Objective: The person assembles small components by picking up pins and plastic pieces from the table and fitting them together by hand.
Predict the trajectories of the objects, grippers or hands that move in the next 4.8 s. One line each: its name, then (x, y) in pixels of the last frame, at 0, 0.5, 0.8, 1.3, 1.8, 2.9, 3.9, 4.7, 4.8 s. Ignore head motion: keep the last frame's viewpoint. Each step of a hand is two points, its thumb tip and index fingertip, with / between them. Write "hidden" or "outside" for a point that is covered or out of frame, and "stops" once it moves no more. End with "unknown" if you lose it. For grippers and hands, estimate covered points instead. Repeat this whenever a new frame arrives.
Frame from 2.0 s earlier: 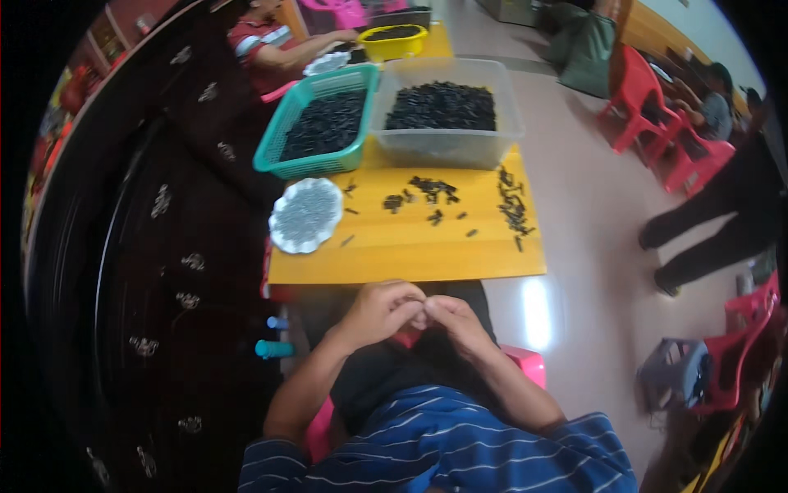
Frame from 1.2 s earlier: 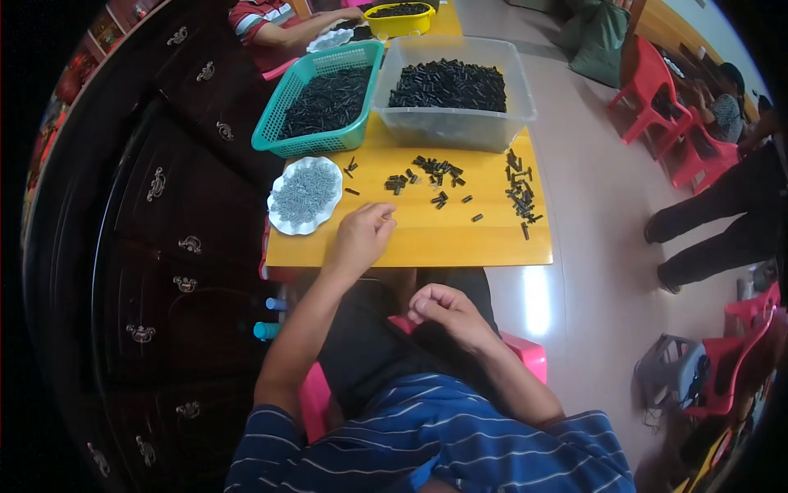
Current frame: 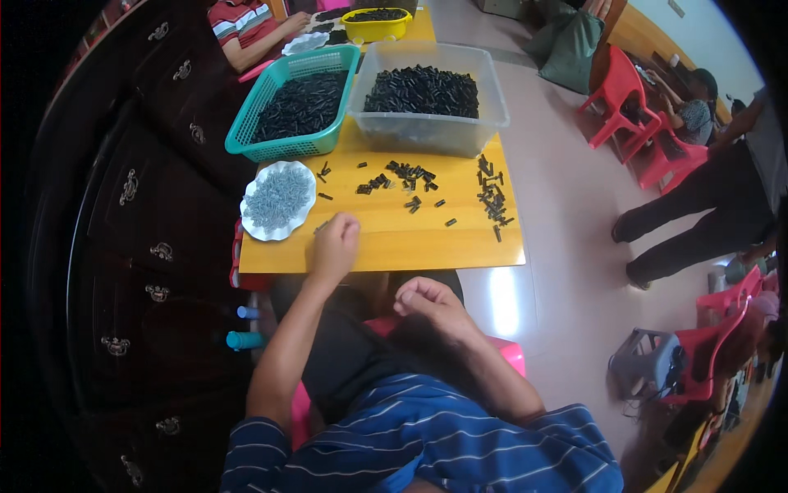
small black plastic piece: (451, 222) (451, 222) (451, 222) (427, 234) (381, 267) hidden (365, 252) stops
left hand: (352, 222)/(353, 222) (347, 230)/(346, 228) (351, 230)/(351, 228) (355, 236)/(354, 226) (376, 260)/(379, 244) (384, 272)/(385, 253) (369, 253)/(371, 244) stops
right hand: (405, 290)/(399, 297) (454, 234)/(454, 230) (459, 218)/(460, 208) (431, 233)/(432, 232) (392, 265)/(387, 258) (400, 261)/(393, 263) (430, 177)/(439, 177) (430, 173)/(433, 171) (432, 189)/(430, 186)

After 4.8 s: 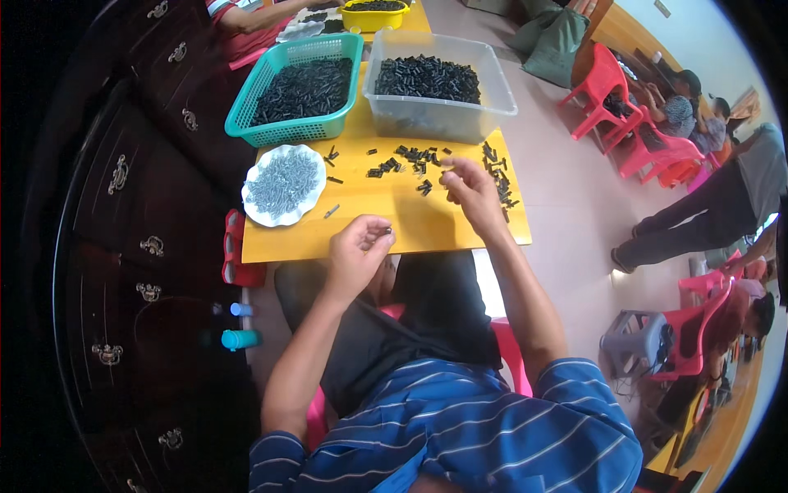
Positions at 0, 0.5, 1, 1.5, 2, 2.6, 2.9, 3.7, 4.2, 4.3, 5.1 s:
small black plastic piece: (388, 230) (400, 235) (406, 239) (404, 238) (402, 240) (400, 250) (399, 254) hidden hidden hidden hidden
small black plastic piece: hidden (420, 229) (412, 237) (411, 237) (406, 240) hidden hidden hidden hidden hidden hidden
left hand: (388, 233)/(388, 220) (398, 240)/(398, 229) (400, 244)/(399, 235) (398, 240)/(399, 231) (395, 239)/(397, 234) (394, 244)/(397, 245) (394, 245)/(398, 244) (405, 256)/(406, 233) (406, 263)/(411, 239) (400, 262)/(404, 238) (396, 255)/(397, 247)
right hand: (447, 172)/(443, 169) (425, 225)/(423, 220) (418, 234)/(415, 228) (418, 236)/(415, 231) (411, 238)/(410, 239) (407, 249)/(407, 252) (406, 253)/(402, 256) (418, 239)/(401, 238) (414, 242)/(400, 244) (407, 245)/(394, 245) (403, 246)/(399, 251)

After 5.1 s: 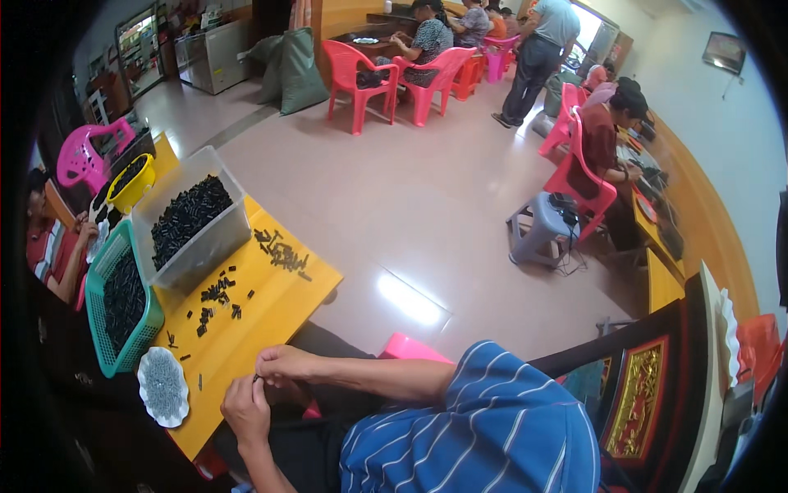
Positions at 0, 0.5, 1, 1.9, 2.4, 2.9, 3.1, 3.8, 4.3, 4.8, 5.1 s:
left hand: (257, 379)/(252, 374) (271, 381)/(267, 387) (262, 385)/(260, 395) (269, 390)/(256, 386) (270, 386)/(258, 370) (271, 388)/(259, 371) (268, 386)/(257, 368) (257, 385)/(245, 375) stops
right hand: (259, 367)/(261, 372) (278, 376)/(284, 381) (276, 385)/(276, 380) (262, 381)/(269, 389) (258, 381)/(262, 386) (258, 384)/(268, 386) (258, 381)/(270, 383) (250, 377)/(248, 386) (255, 370)/(254, 382) stops

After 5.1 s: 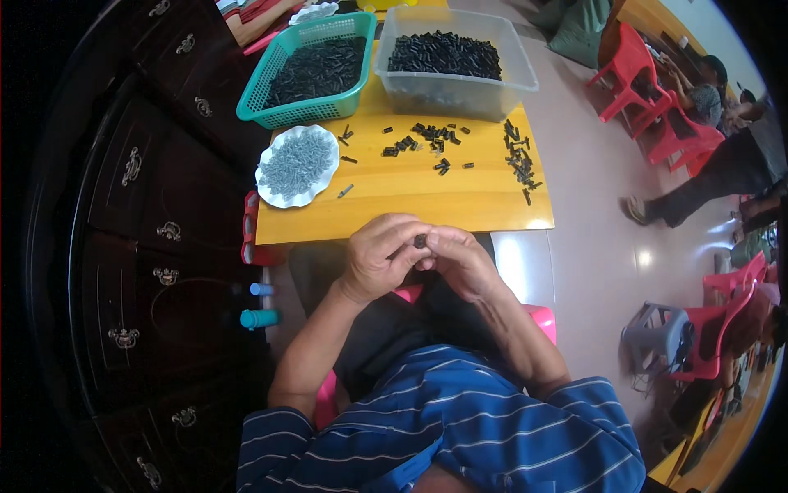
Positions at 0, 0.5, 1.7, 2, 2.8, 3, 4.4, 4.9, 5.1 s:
left hand: (424, 243)/(425, 226) (424, 245)/(424, 218) (405, 228)/(402, 218) (402, 228)/(400, 220) (400, 227)/(400, 219) (398, 226)/(398, 220) (427, 156)/(431, 151) stops
right hand: (434, 233)/(419, 242) (429, 228)/(418, 235) (346, 41)/(348, 30) (366, 122)/(365, 120) (370, 131)/(373, 128) (406, 157)/(411, 156) (450, 214)/(449, 214) stops

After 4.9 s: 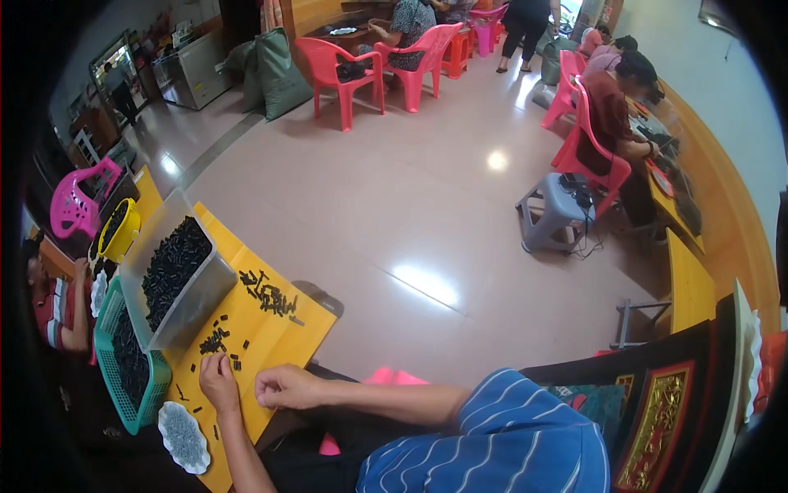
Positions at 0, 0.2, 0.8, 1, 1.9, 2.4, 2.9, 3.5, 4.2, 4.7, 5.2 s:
left hand: (223, 357)/(222, 353) (226, 359)/(225, 356) (223, 357)/(221, 357) (221, 355)/(220, 358) (223, 353)/(222, 351) (228, 354)/(225, 351) (234, 388)/(234, 387) (263, 412)/(259, 410) (249, 412)/(251, 410) (258, 415)/(254, 411) (249, 405)/(246, 398)

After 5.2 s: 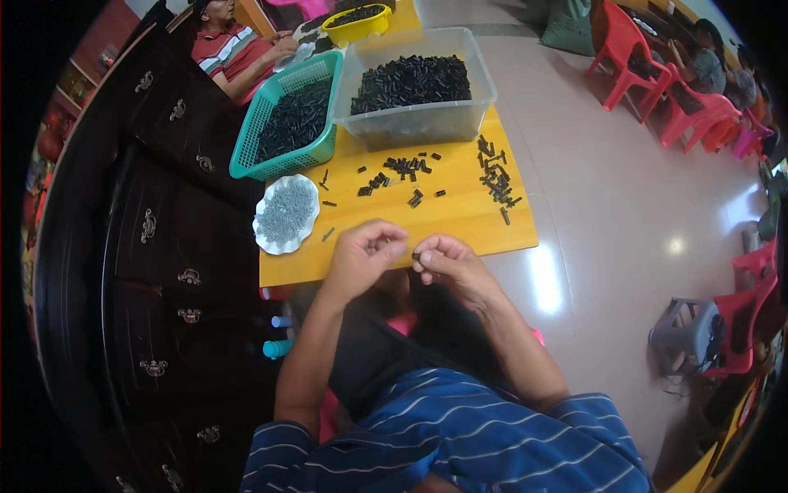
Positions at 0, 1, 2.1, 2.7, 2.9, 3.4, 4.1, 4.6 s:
small black plastic piece: hidden hidden (387, 247) (399, 265) (397, 264) (400, 261) hidden hidden
left hand: (401, 243)/(403, 235) (394, 158)/(392, 157) (378, 244)/(382, 239) (393, 254)/(392, 248) (392, 253)/(390, 248) (395, 247)/(394, 243) (406, 246)/(408, 249) (408, 248)/(412, 245)
right hand: (424, 251)/(419, 251) (431, 249)/(425, 249) (418, 254)/(413, 249) (411, 262)/(408, 255) (409, 266)/(408, 259) (409, 266)/(408, 258) (413, 265)/(407, 265) (417, 259)/(413, 260)

